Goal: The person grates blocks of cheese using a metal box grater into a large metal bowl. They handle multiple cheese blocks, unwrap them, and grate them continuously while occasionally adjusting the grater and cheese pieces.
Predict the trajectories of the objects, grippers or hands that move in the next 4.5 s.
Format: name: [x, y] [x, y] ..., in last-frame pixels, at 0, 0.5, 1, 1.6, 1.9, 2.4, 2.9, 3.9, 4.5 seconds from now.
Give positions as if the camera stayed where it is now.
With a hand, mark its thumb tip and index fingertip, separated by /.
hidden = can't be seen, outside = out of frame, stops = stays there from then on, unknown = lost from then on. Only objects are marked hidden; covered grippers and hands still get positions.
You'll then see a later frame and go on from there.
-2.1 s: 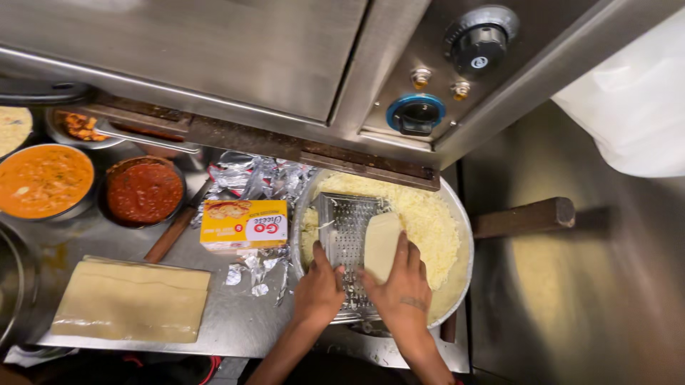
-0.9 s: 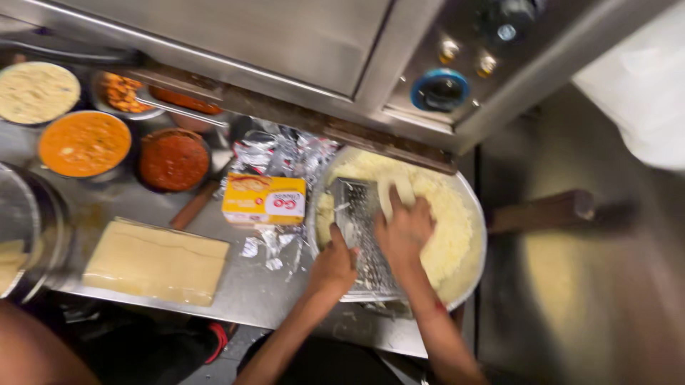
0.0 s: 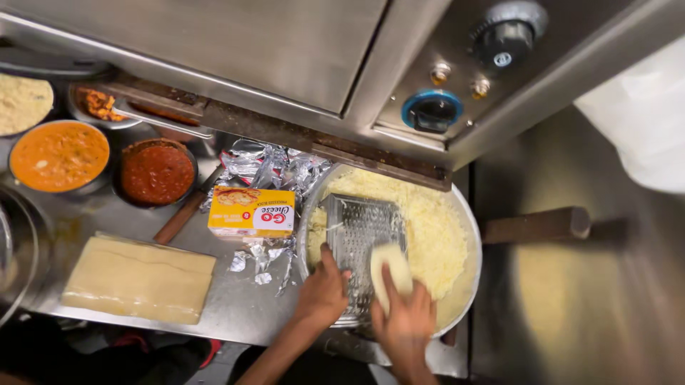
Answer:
pale cheese block: [390, 276] [381, 273] [378, 269] [376, 213] [380, 272] [372, 271] [372, 267] [368, 270] [369, 251]
left hand: [346, 272]/[320, 243] [341, 271]/[316, 244] [344, 276]/[319, 246] [345, 276]/[321, 254] [343, 274]/[323, 259] [342, 273]/[322, 254] [345, 272]/[323, 252] [340, 278]/[316, 255] [343, 277]/[320, 265]
right hand: [373, 302]/[383, 266] [362, 296]/[372, 261] [362, 289]/[373, 259] [361, 230]/[369, 205] [366, 284]/[373, 255] [359, 285]/[367, 255] [361, 275]/[366, 244] [361, 286]/[368, 259] [357, 266]/[362, 240]

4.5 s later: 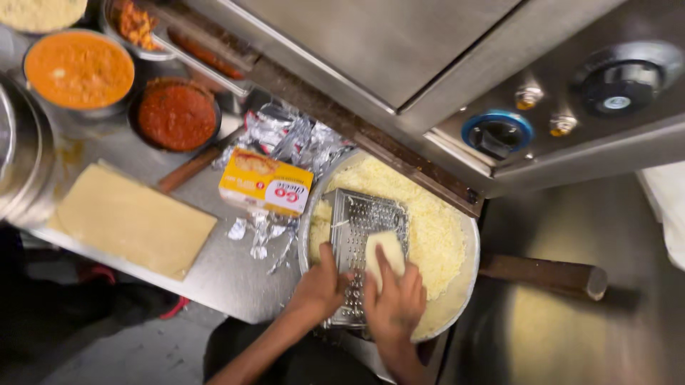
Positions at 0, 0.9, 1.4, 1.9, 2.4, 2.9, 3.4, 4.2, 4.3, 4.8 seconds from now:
metal box grater: [365, 255] [409, 259] [412, 267] [420, 266] [418, 259] [418, 255] [412, 255] [375, 267] [374, 263] [361, 261]
pale cheese block: [384, 260] [441, 240] [441, 240] [441, 240] [441, 240] [441, 240] [441, 240] [435, 237] [429, 236] [395, 228]
left hand: [348, 277]/[327, 259] [401, 303]/[419, 273] [391, 286]/[399, 243] [393, 193]/[392, 179] [397, 209]/[400, 186] [393, 194]/[405, 177] [364, 197]/[372, 178] [355, 254]/[333, 213] [355, 253]/[331, 211] [356, 256]/[327, 216]
right hand: [369, 272]/[380, 247] [409, 287]/[426, 259] [407, 289]/[429, 266] [414, 286]/[437, 265] [411, 281]/[437, 262] [408, 279]/[433, 259] [407, 277]/[431, 256] [437, 250]/[445, 231] [446, 250]/[443, 231] [385, 239]/[416, 208]

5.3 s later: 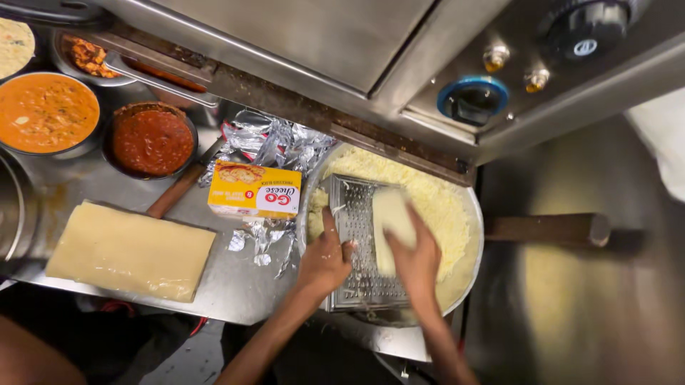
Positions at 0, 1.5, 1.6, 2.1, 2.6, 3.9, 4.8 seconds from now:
pale cheese block: [392, 229] [397, 219] [397, 236] [394, 199] [395, 203] [395, 261] [401, 255]
right hand: [386, 232]/[410, 205] [378, 236]/[408, 205] [375, 262]/[404, 223] [382, 224]/[405, 188] [381, 221]/[407, 189] [379, 285]/[403, 246] [381, 270]/[407, 231]

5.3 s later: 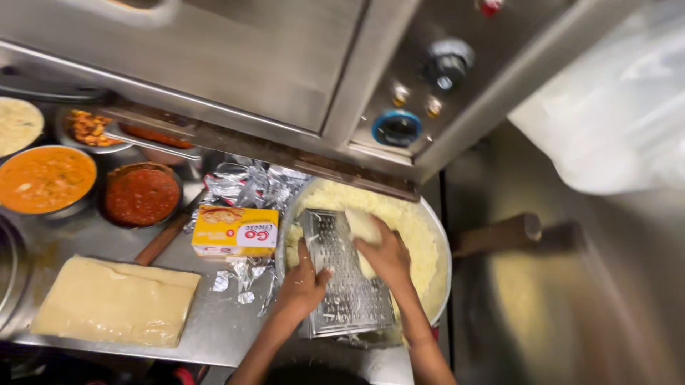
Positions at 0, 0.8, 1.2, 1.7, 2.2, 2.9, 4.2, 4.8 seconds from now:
pale cheese block: [365, 237] [363, 299] [351, 228] [359, 214] [360, 218] [367, 263] [364, 237] [372, 220]
left hand: [328, 267]/[298, 235] [329, 267]/[303, 236] [326, 269]/[301, 238] [326, 269]/[299, 239] [325, 267]/[295, 237] [329, 274]/[302, 243] [331, 271]/[302, 244] [335, 273]/[310, 244]
right hand: [353, 242]/[372, 212] [359, 319]/[371, 276] [350, 248]/[357, 206] [358, 232]/[365, 198] [360, 230]/[370, 200] [366, 282]/[377, 247] [361, 251]/[374, 220] [370, 223]/[386, 202]

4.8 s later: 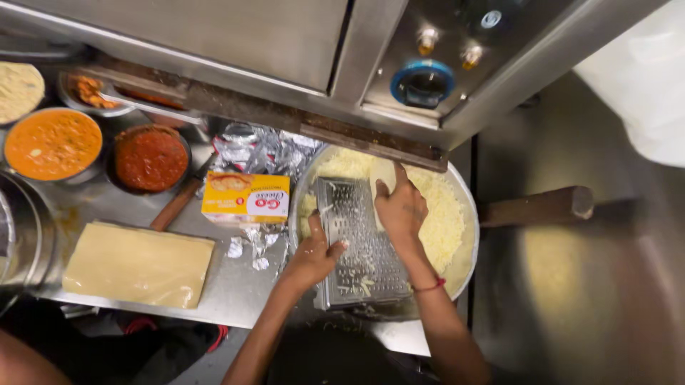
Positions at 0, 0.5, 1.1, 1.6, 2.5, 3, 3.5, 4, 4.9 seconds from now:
metal box grater: [355, 243] [363, 236] [368, 241] [363, 240] [359, 236] [357, 237] [361, 236] [392, 239] [366, 244]
pale cheese block: [383, 187] [419, 244] [432, 256] [435, 259] [391, 236] [384, 238] [396, 257] [431, 244] [419, 234]
left hand: [345, 244]/[319, 214] [373, 288]/[374, 254] [372, 215]/[380, 214] [379, 209]/[384, 193] [342, 241]/[315, 207] [340, 231]/[315, 208] [358, 225]/[330, 203] [391, 253]/[395, 225] [375, 263]/[375, 230]
right hand: [381, 191]/[399, 168] [429, 238]/[431, 224] [443, 252]/[446, 239] [445, 253]/[447, 241] [379, 249]/[404, 212] [371, 259]/[394, 223] [382, 272]/[406, 238] [431, 247]/[438, 225] [409, 245]/[434, 218]

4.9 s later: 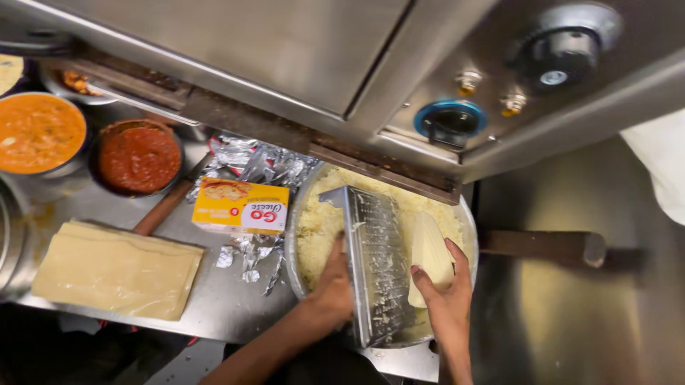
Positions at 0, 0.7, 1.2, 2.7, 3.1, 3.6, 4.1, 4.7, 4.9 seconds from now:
metal box grater: [370, 263] [368, 247] [361, 249] [351, 244] [353, 248] [355, 247] [355, 252] [352, 251] [360, 250]
pale cheese block: [428, 260] [421, 264] [415, 268] [374, 266] [375, 305] [374, 295] [371, 275] [375, 230] [372, 290]
left hand: [378, 284]/[382, 250] [350, 240]/[348, 197] [315, 242]/[324, 199] [333, 256]/[311, 235] [333, 257]/[306, 227] [334, 260]/[310, 227] [337, 261]/[315, 229] stops
right hand: [417, 271]/[446, 243] [405, 276]/[432, 245] [400, 280]/[426, 249] [360, 287]/[381, 245] [360, 309]/[384, 264] [362, 314]/[382, 271] [356, 295]/[379, 255] [362, 240]/[387, 213] [354, 309]/[379, 266]

